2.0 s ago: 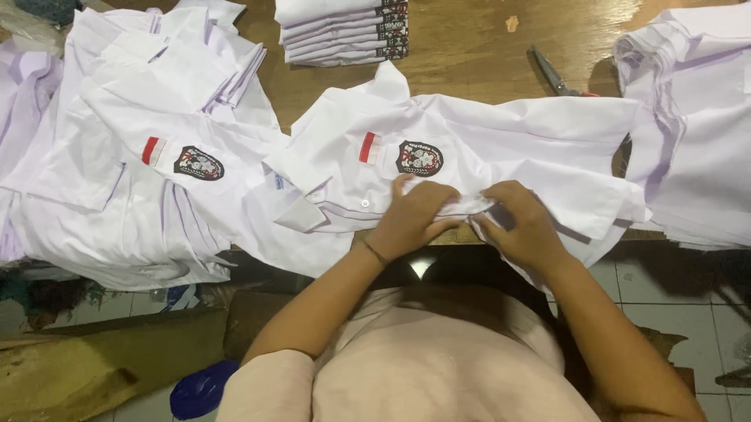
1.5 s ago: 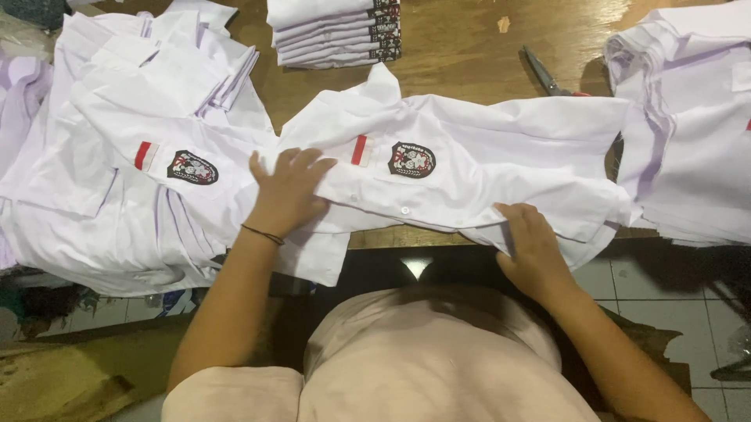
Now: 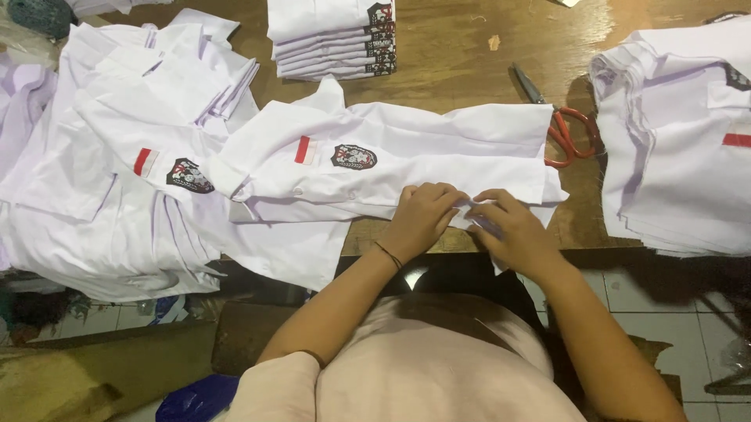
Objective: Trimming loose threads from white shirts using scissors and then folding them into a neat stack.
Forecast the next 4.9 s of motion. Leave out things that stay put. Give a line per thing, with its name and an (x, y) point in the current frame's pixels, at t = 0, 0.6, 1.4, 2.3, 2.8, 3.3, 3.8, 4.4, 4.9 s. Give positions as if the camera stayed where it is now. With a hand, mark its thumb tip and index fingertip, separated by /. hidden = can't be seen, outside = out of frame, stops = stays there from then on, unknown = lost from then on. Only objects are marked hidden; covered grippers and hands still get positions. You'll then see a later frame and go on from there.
white shirt with crest and flag patch: (393, 164) (393, 167) (393, 165) (393, 166) (394, 166) (395, 166) (390, 167) (396, 167) (411, 156)
left hand: (456, 211)/(464, 197) (455, 210)/(453, 203) (456, 216)/(452, 207) (456, 213)/(456, 210) (457, 214)/(456, 206) (456, 215)/(457, 209) (296, 193)/(303, 184) (269, 209)/(225, 195) (252, 179)/(245, 204)
right hand: (476, 230)/(472, 217) (461, 220)/(463, 211) (457, 214)/(461, 215) (457, 214)/(463, 216) (461, 210)/(465, 219) (462, 211)/(460, 215) (485, 241)/(489, 213) (540, 179)/(543, 172) (599, 102)/(614, 99)

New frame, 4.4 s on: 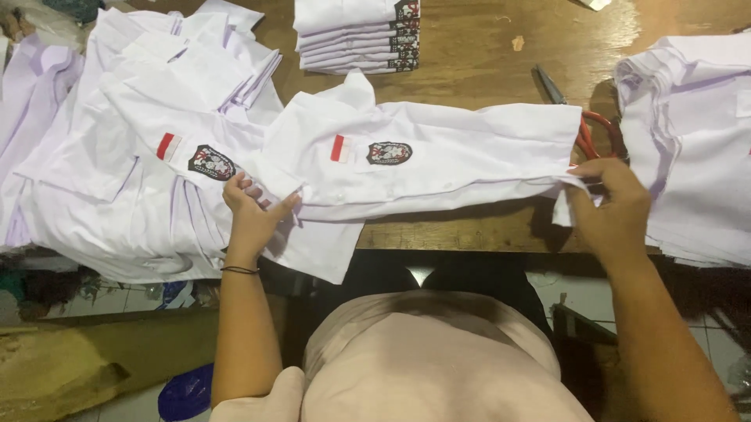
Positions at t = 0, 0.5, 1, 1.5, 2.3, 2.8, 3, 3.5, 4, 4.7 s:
white shirt with crest and flag patch: (422, 162) (438, 151) (469, 132) (469, 166) (461, 165) (461, 163) (460, 165) (445, 171) (438, 180) (440, 182)
left hand: (295, 196)/(252, 180) (283, 164)/(274, 189) (289, 145)/(273, 139) (313, 191)/(311, 178) (307, 208)/(291, 195) (372, 241)/(375, 236) (342, 232)/(346, 232) (291, 201)/(287, 183) (296, 223)/(277, 181) (295, 210)/(286, 182)
right hand: (569, 181)/(573, 174) (633, 107)/(650, 106) unknown

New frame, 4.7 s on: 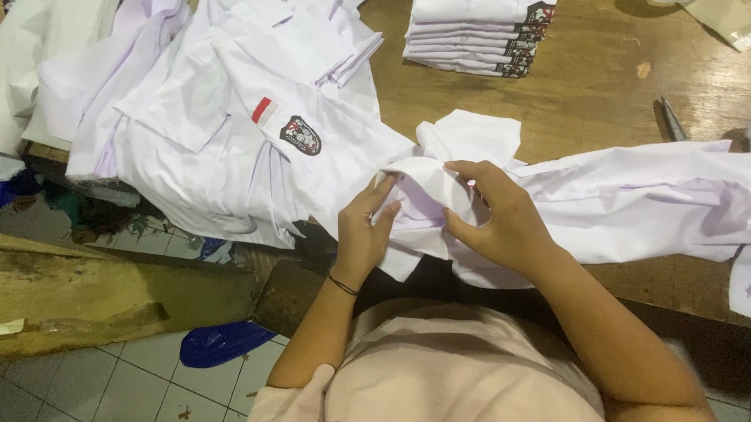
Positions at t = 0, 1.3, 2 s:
white shirt with crest and flag patch: (575, 205) (570, 206) (580, 220)
left hand: (399, 202)/(396, 171) (412, 231)/(435, 223) (404, 177)/(423, 187)
right hand: (446, 211)/(449, 166) (452, 215)/(460, 198) (519, 128)/(506, 148)

